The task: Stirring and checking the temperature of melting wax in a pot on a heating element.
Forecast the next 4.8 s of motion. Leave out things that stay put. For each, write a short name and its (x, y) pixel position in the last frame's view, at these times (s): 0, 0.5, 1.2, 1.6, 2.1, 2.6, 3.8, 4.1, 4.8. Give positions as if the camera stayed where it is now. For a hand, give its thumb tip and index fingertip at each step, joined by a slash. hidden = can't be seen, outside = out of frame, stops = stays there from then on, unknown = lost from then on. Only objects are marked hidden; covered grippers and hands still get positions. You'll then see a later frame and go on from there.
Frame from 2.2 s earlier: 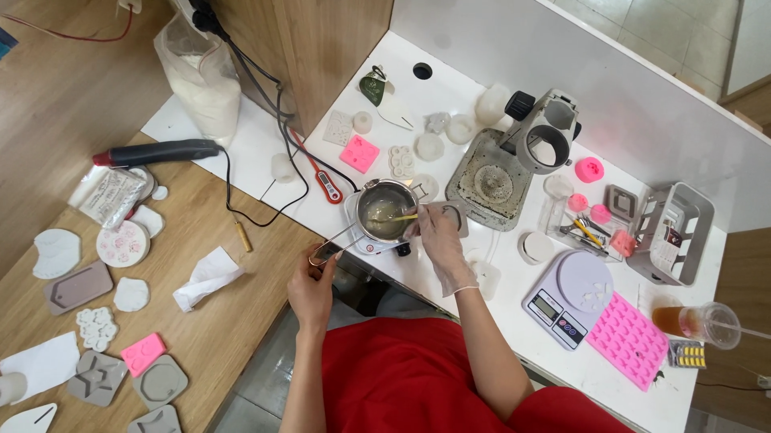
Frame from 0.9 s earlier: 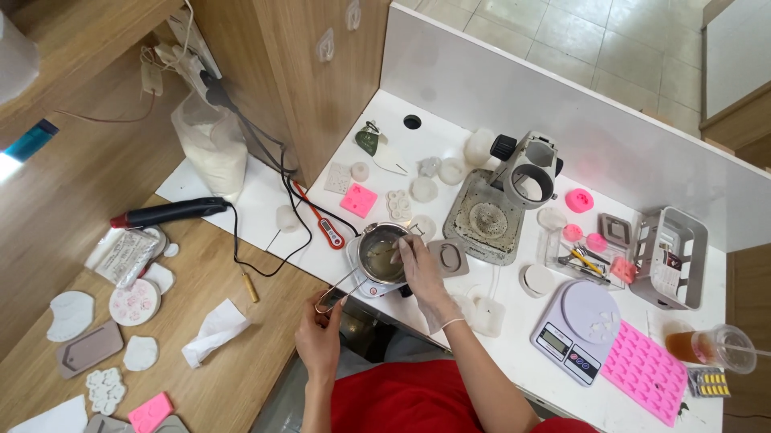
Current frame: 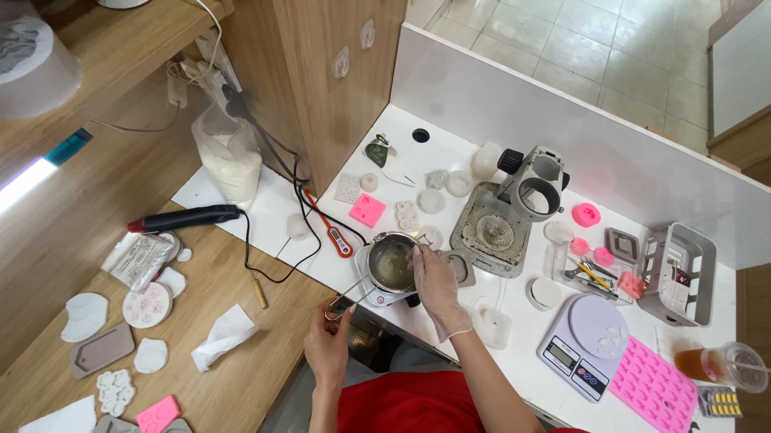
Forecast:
right hand: (416, 252)/(418, 246) (428, 250)/(423, 260) (427, 252)/(418, 265) (438, 247)/(429, 263) (425, 251)/(417, 269) (421, 239)/(414, 256) (423, 243)/(419, 254) (420, 239)/(417, 254) (411, 237)/(413, 238)

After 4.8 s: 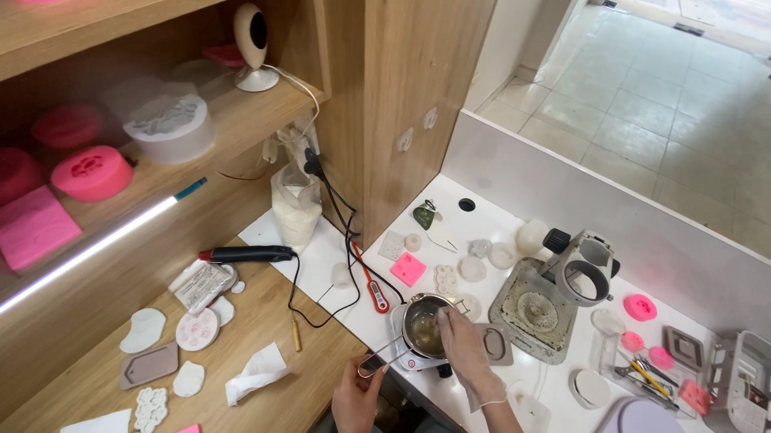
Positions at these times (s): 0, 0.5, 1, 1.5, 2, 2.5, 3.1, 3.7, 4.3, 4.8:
right hand: (443, 306)/(445, 307) (459, 308)/(450, 315) (453, 304)/(445, 314) (453, 311)/(450, 317) (449, 315)/(445, 319) (446, 315)/(441, 319) (459, 314)/(452, 315) (446, 316)/(444, 318) (444, 318)/(439, 322) (444, 321)/(441, 330)

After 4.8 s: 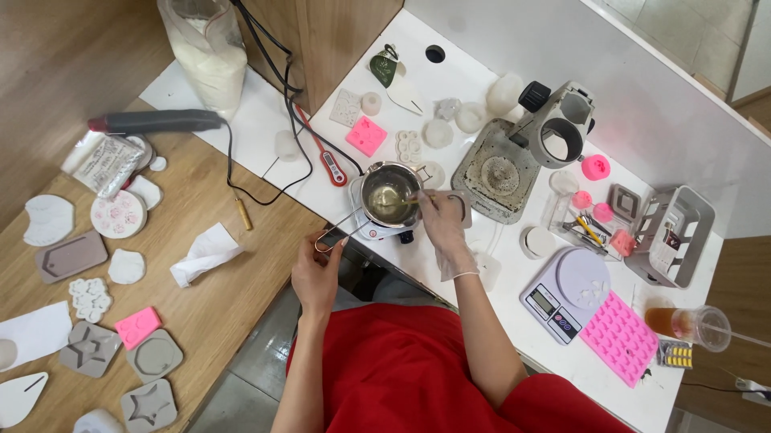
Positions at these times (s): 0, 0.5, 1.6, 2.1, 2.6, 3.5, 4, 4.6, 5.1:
thin gold stirring spoon: (417, 198) (418, 193) (419, 202) (419, 201) (418, 198) (431, 186) (428, 180) (434, 180) (437, 186)
left hand: (341, 242)/(323, 232) (342, 240)/(325, 231) (341, 241)/(324, 232) (341, 242)/(324, 232) (342, 242)/(325, 234) (340, 243)/(325, 234) (344, 237)/(328, 245) (356, 231)/(350, 209) (353, 229)/(349, 209)
right hand: (417, 190)/(413, 198) (421, 190)/(414, 195) (423, 190)/(414, 199) (428, 192)/(417, 198) (426, 190)/(416, 197) (445, 191)/(440, 187) (443, 186)/(433, 178) (450, 182)/(440, 177) (453, 184)/(456, 191)

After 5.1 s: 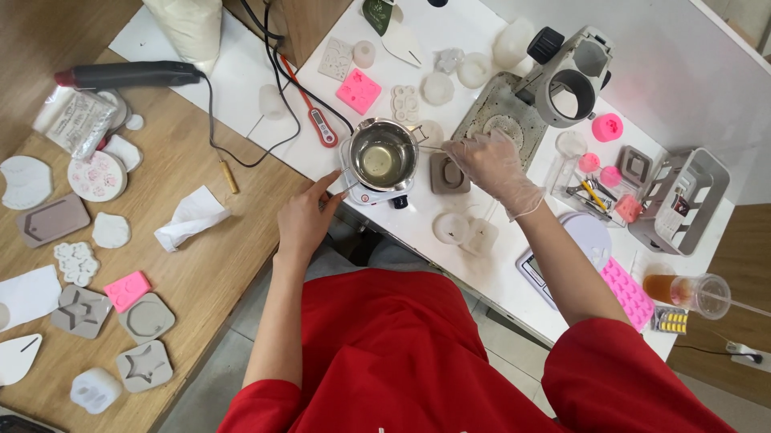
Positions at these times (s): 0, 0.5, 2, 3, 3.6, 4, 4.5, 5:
right hand: (452, 145)/(455, 152) (449, 148)/(447, 150) (469, 149)/(464, 142) (471, 170)/(462, 163) (472, 163)/(463, 153) (470, 158)/(464, 150) (469, 162)/(463, 157) (472, 167)/(465, 160)

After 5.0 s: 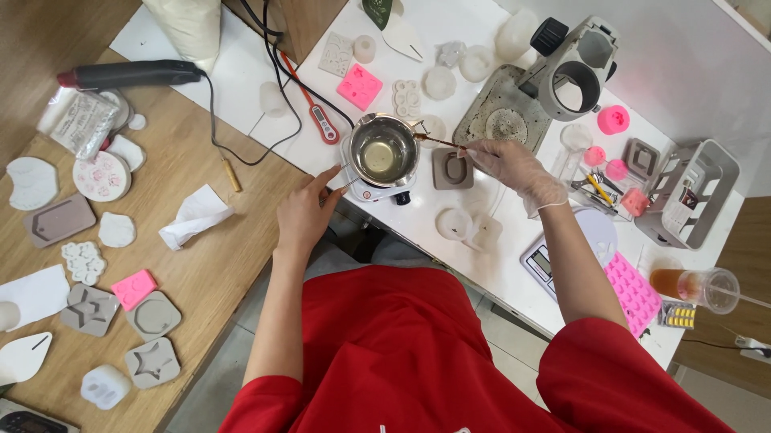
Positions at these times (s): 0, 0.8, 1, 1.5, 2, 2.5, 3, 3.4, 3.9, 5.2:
thin gold stirring spoon: (445, 143) (441, 175) (441, 175) (429, 189) (443, 178) (440, 180) (434, 196) (432, 188) (428, 138) (415, 169)
left hand: (343, 190)/(338, 167) (350, 191)/(341, 168) (352, 192)/(341, 170) (353, 194)/(342, 173) stops
right hand: (474, 157)/(467, 150) (461, 195)/(458, 186) (458, 197)/(459, 190) (449, 211)/(444, 203) (460, 202)/(452, 196) (463, 207)/(456, 196) (454, 217)/(445, 208) (452, 211)/(447, 204) (454, 156)/(439, 138) (431, 167)/(429, 179)

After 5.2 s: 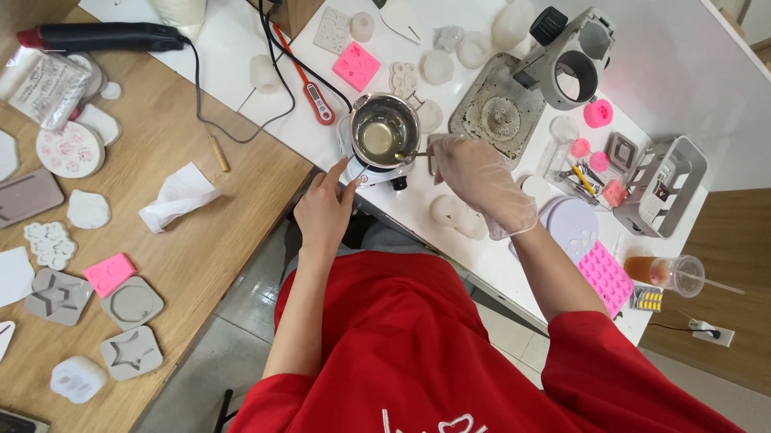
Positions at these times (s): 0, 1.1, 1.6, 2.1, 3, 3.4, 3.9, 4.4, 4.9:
thin gold stirring spoon: (419, 154) (414, 137) (404, 130) (414, 128) (411, 126) (409, 134) (417, 117) (419, 130) (419, 134)
right hand: (436, 152)/(432, 165) (425, 134)/(424, 132) (409, 140)/(404, 136) (431, 125)/(428, 121) (430, 123)/(428, 122) (412, 148)/(412, 145) (427, 125)/(427, 119) (432, 132)/(428, 132) (428, 141)/(425, 139)

